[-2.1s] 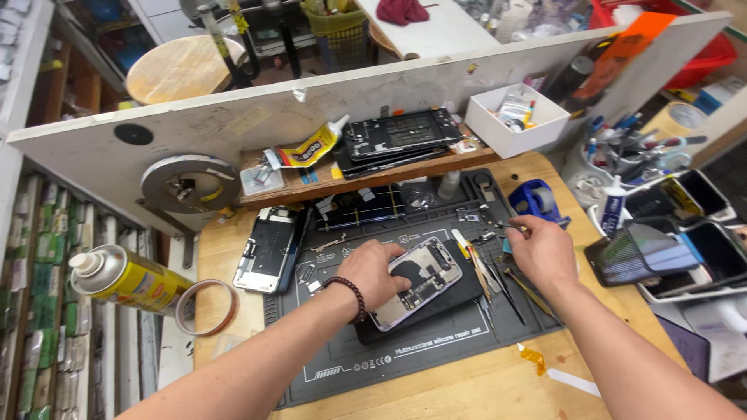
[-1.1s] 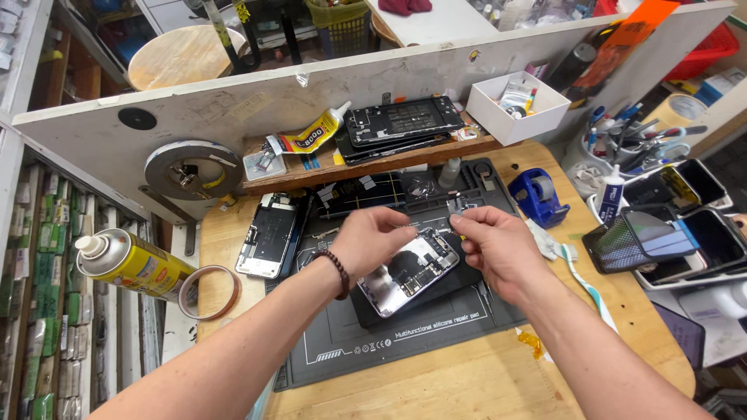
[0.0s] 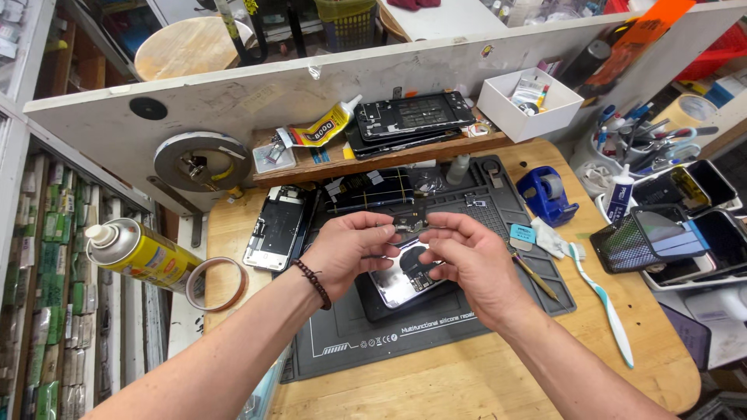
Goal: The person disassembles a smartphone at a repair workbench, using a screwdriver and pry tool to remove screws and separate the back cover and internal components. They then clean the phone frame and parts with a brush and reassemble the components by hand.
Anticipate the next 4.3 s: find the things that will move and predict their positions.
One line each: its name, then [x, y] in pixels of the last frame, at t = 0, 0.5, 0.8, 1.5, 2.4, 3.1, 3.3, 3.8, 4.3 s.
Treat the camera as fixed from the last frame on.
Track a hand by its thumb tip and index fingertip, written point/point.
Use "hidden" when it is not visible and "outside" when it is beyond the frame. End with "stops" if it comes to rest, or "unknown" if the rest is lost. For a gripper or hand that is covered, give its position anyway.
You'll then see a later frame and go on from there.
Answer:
open smartphone housing with purple frame: [411, 271] [411, 271] [411, 271] [419, 266] [412, 237] [403, 220] stops
small black flex cable part: [410, 224] [409, 238] [398, 270] [395, 281] [410, 271] [410, 266] [410, 265] [415, 265] hidden
left hand: [391, 228]/[394, 224] [389, 243]/[392, 238] [390, 264]/[392, 260] [367, 263]/[375, 256] [387, 257]/[391, 240] [399, 262]/[399, 241] [400, 263]/[399, 238] [411, 264]/[394, 237] [407, 266]/[390, 243]
right hand: [435, 240]/[430, 221] [433, 248]/[427, 242] [415, 267]/[413, 260] [409, 280]/[411, 277] [451, 238]/[444, 234] [422, 251]/[416, 246] [419, 251]/[415, 246] [424, 254]/[422, 230] [416, 266]/[428, 260]

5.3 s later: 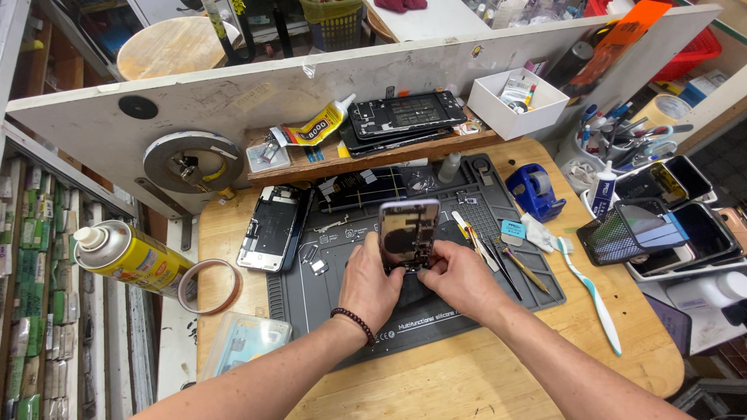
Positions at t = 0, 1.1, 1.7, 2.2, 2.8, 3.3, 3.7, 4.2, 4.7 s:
open smartphone housing with purple frame: [409, 236] [400, 218] stops
right hand: [420, 276]/[422, 267] [416, 265]/[415, 259] [416, 264]/[411, 247] [411, 262]/[412, 251] stops

